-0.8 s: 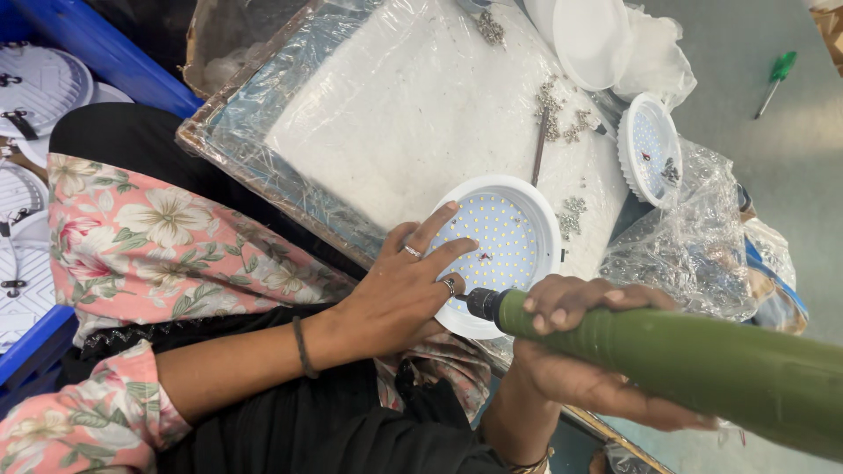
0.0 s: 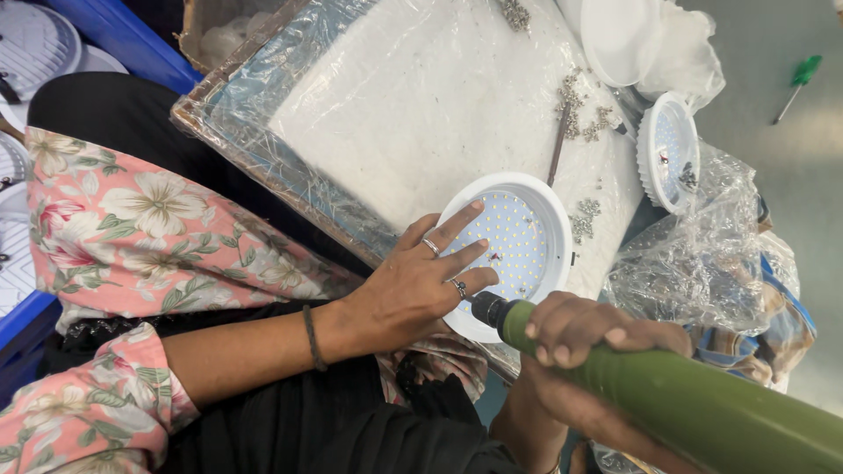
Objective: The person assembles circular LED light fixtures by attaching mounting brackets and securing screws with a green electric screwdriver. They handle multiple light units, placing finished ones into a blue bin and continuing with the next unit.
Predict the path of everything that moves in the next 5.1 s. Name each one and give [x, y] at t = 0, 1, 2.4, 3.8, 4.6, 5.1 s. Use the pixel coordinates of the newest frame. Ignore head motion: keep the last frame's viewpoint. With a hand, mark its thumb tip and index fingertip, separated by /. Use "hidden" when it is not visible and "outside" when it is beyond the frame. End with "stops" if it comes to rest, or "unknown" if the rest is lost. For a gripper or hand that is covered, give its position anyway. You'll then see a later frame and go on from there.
green electric screwdriver: [678, 392] [686, 369] [584, 334] [769, 374] [777, 311] [811, 189]
round white LED light fixture: [501, 255] [493, 256] [499, 226] [520, 244] [529, 242] [527, 250]
left hand: [450, 295]/[489, 276] [450, 293]/[465, 268] [466, 274]/[452, 258] [483, 309]/[498, 261] [493, 310]/[504, 257] [497, 324]/[501, 265]
right hand: outside/[619, 349] [722, 460]/[627, 337] [636, 353]/[617, 351] [757, 461]/[722, 325] [816, 384]/[743, 275] [831, 259]/[734, 169]

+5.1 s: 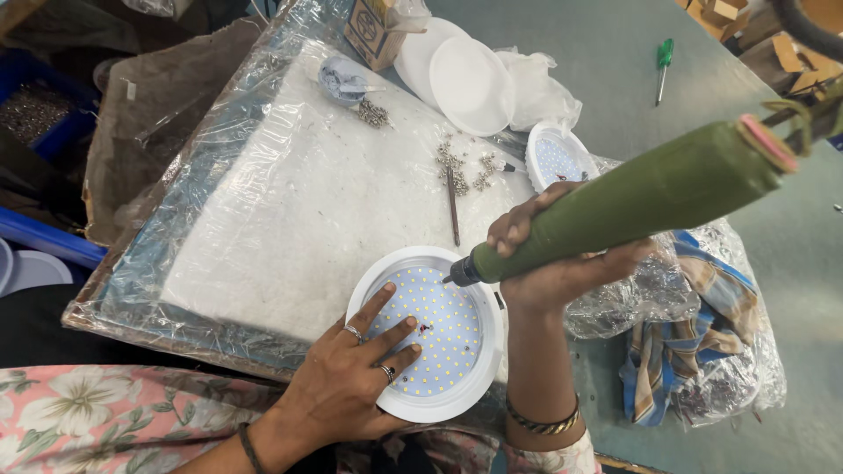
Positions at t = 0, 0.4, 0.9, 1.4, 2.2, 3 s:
green electric screwdriver: [626, 204] [619, 205] [622, 189] [617, 205] [752, 220] hidden
round white LED light fixture: [424, 333] [427, 333] [431, 324] [435, 326] [445, 343] [445, 343]
left hand: [425, 415]/[412, 352] [427, 416]/[415, 352] [424, 407]/[417, 349] [428, 407]/[419, 348] [255, 261]/[354, 228] [502, 285]/[551, 312]
right hand: [667, 260]/[565, 203] [655, 255]/[547, 213] [655, 242]/[537, 212] [658, 263]/[556, 207] [826, 233]/[752, 187] [706, 341]/[753, 320]

